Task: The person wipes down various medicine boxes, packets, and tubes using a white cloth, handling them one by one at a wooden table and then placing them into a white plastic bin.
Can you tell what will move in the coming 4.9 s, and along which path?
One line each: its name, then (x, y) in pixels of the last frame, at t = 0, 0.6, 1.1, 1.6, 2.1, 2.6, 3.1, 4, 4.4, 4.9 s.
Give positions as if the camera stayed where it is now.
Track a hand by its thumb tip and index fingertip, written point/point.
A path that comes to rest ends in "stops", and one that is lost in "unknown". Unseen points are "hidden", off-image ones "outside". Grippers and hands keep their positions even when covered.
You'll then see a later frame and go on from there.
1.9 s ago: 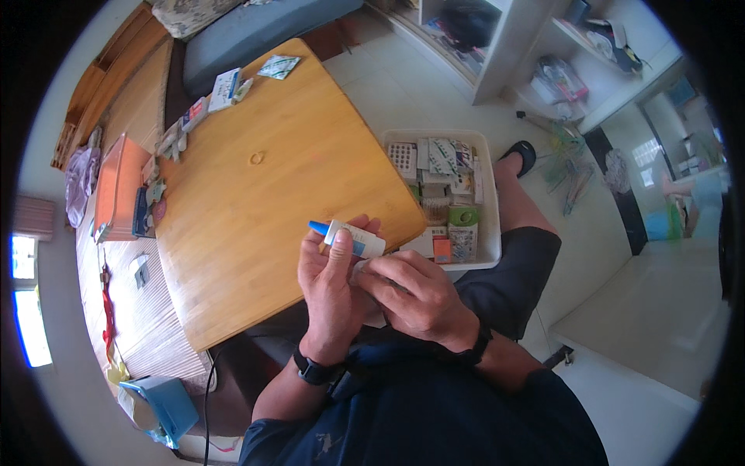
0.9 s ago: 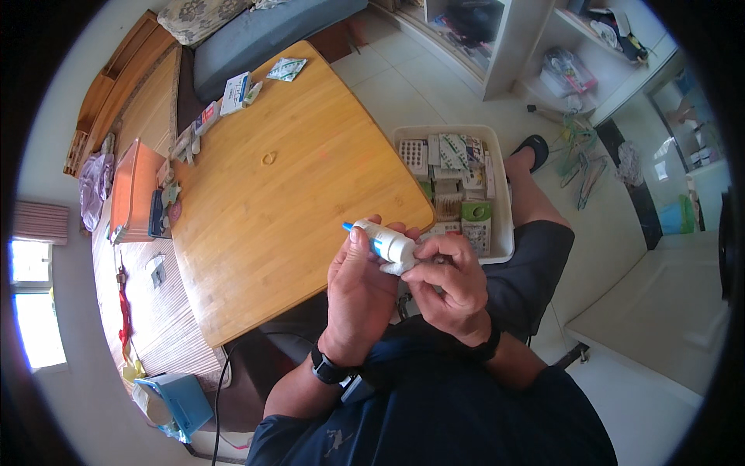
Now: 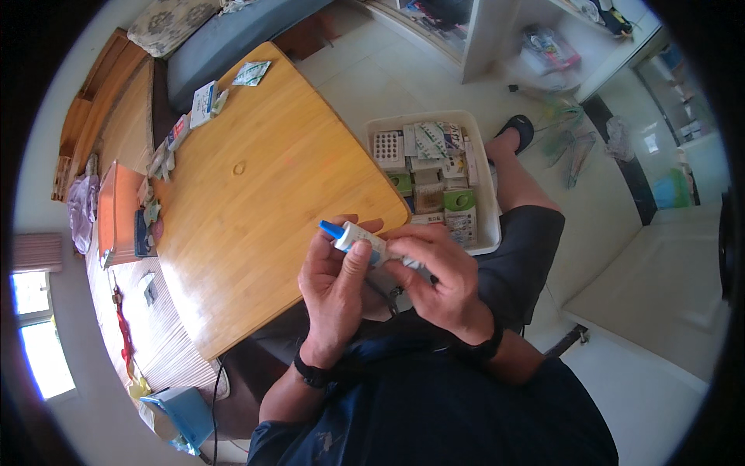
small white bottle with blue cap: (359, 241) (381, 243) (441, 236) (421, 220) (403, 200) (399, 204) (392, 202) hidden hidden hidden
crumpled white cloth: (412, 266) (408, 286) (519, 222) (443, 226) hidden hidden hidden hidden (453, 176) (338, 197)
left hand: (357, 241)/(352, 216) (381, 250)/(373, 213) (451, 253)/(437, 221) (421, 212)/(420, 208) (402, 210)/(388, 186) (400, 217)/(393, 197) (399, 238)/(398, 220) (403, 310)/(410, 283) (255, 230)/(257, 225) (187, 186)/(183, 184)
right hand: (392, 263)/(390, 246) (410, 254)/(385, 253) (518, 208)/(511, 204) (425, 228)/(431, 218) (405, 210)/(406, 199) (404, 215)/(405, 203) (398, 210)/(390, 192) (464, 190)/(456, 178) (431, 173)/(422, 163) (343, 212)/(328, 178)

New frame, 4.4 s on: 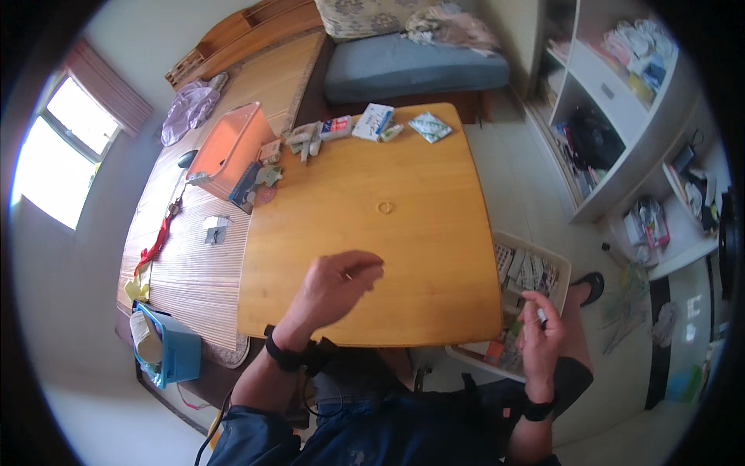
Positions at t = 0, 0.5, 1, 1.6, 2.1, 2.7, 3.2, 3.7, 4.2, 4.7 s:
crumpled white cloth: (541, 316) (456, 285) (452, 284) (451, 287) (448, 297) (394, 316) (396, 302) (400, 294) (418, 313) (430, 304)
white and blue medicine box: (372, 121) (372, 121) (374, 118) (360, 172) (344, 254) (426, 293) (424, 290) (426, 288) (429, 296) (426, 296)
left hand: (378, 270)/(378, 265) (319, 179)/(314, 173) (384, 144)/(383, 123) (361, 202)/(358, 192) (343, 289)/(334, 277) (409, 329)/(399, 280) (415, 331)/(400, 280) (413, 328)/(400, 278) (416, 329)/(404, 286) (416, 331)/(399, 281)
right hand: (528, 305)/(525, 292) (453, 299)/(458, 266) (463, 300)/(457, 270) (461, 297)/(454, 270) (452, 307)/(449, 293) (411, 325)/(403, 312) (410, 312)/(402, 300) (406, 302)/(405, 297) (424, 318)/(422, 312) (435, 312)/(435, 306)

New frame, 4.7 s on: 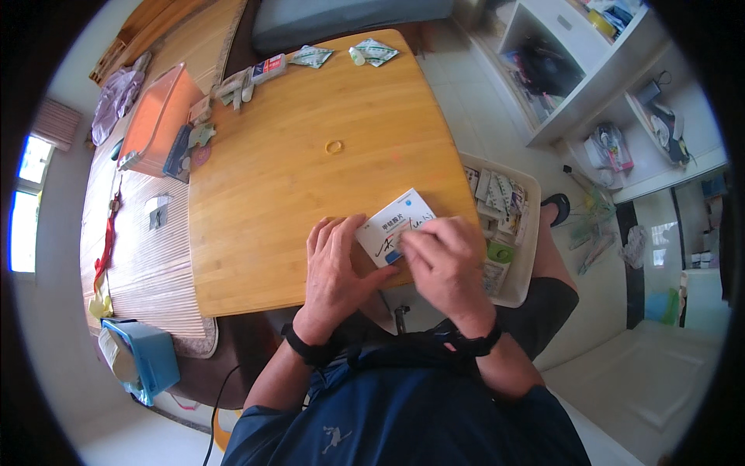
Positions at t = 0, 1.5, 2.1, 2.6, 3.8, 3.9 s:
crumpled white cloth: (402, 235) (394, 246) (436, 221) (439, 220) (406, 223) (392, 233)
right hand: (408, 243)/(408, 237) (403, 252)/(404, 247) (440, 227)/(444, 218) (445, 225)/(450, 215) (413, 231)/(417, 228) (404, 239)/(408, 235)

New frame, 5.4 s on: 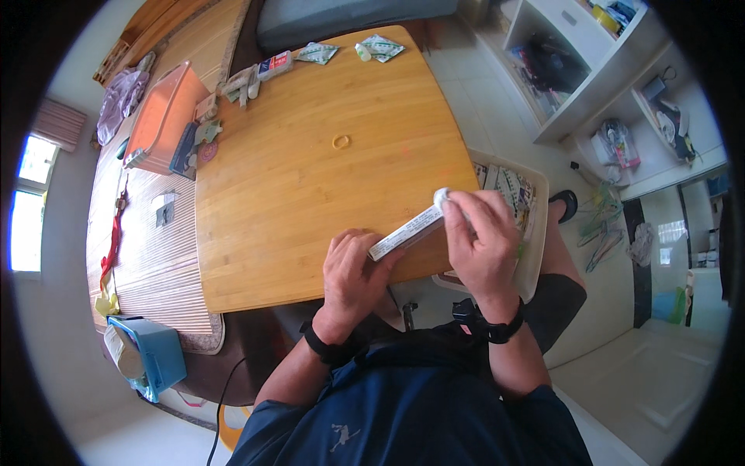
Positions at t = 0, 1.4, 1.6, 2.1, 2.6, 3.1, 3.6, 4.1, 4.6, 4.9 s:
crumpled white cloth: (442, 198) (423, 199) (386, 225) (384, 235) (382, 233) (406, 240) (419, 241) (427, 235) (435, 229) (417, 252)
white and blue medicine box: (407, 232) (400, 227) (411, 218) (417, 217) (416, 216) (417, 225) stops
left hand: (394, 252)/(381, 239) (388, 252)/(377, 220) (388, 254)/(378, 213) (404, 271)/(378, 213) (403, 269)/(377, 215) (406, 269)/(380, 219) (405, 268)/(385, 221) (405, 268)/(387, 224) stops
right hand: (442, 208)/(444, 199) (421, 214)/(424, 205) (394, 236)/(392, 226) (393, 240)/(393, 232) (393, 231)/(395, 228) (412, 243)/(410, 238) (424, 246)/(425, 242) (430, 245)/(433, 240) (436, 238)/(439, 233) (429, 254)/(431, 247)

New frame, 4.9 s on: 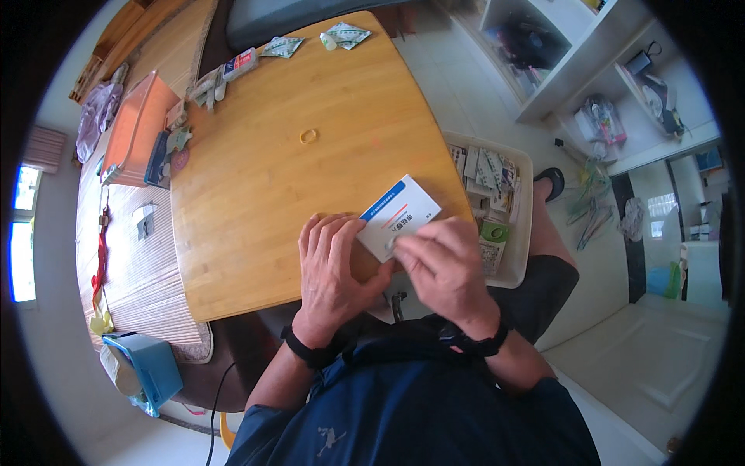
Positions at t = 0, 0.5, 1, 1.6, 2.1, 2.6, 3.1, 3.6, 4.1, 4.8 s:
crumpled white cloth: (393, 245) (390, 244) (379, 247) (395, 221) (380, 234) (379, 235) (429, 197) (376, 261) (376, 256) (399, 231)
white and blue medicine box: (398, 218) (398, 223) (400, 218) (394, 218) (394, 219) (393, 220) (391, 222) (387, 240) (387, 245) (358, 242)
left hand: (382, 262)/(361, 220) (374, 263)/(366, 220) (375, 251)/(367, 222) (366, 250)/(365, 221) (365, 249)/(365, 223) (361, 253)/(365, 223) (365, 250)/(364, 223) (381, 253)/(383, 220) (386, 253)/(385, 228) (369, 250)/(369, 231)
right hand: (407, 245)/(408, 238) (397, 252)/(399, 242) (379, 259)/(382, 251) (393, 235)/(395, 222) (396, 239)/(396, 228) (393, 241)/(394, 228) (434, 196)/(433, 189) (383, 271)/(390, 255) (392, 260)/(394, 247) (410, 235)/(414, 218)

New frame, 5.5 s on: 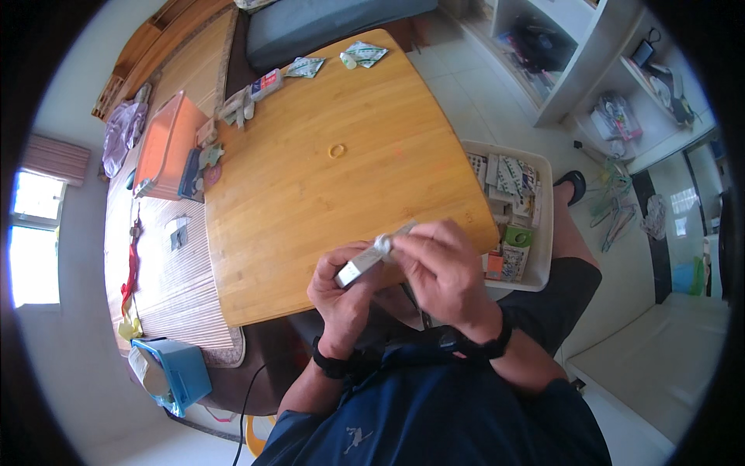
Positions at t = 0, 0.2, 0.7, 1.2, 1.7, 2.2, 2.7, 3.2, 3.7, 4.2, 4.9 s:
crumpled white cloth: (383, 245) (404, 227) (395, 232) (410, 237) (419, 241) (389, 303) (454, 229) (412, 244) (441, 213) (517, 316) hidden
white and blue medicine box: (372, 257) (373, 256) (369, 254) (384, 260) (383, 251) (395, 245) (386, 244) (400, 247) (392, 240) (502, 279) (510, 235)
left hand: (377, 265)/(365, 256) (374, 265)/(358, 260) (368, 266)/(358, 248) (390, 266)/(386, 245) (394, 260)/(386, 240) (397, 261)/(379, 237) (387, 256)/(372, 236) (389, 263)/(388, 240) (392, 257)/(381, 236) (482, 300)/(477, 258) (456, 300)/(456, 280)
right hand: (395, 253)/(396, 239) (409, 236)/(411, 222) (407, 234)/(408, 224) (425, 233)/(423, 225) (417, 247)/(417, 219) (402, 299)/(392, 287) (455, 244)/(447, 227) (422, 258)/(404, 238) (457, 229)/(450, 214) (510, 288)/(506, 277) (526, 234)/(529, 232)

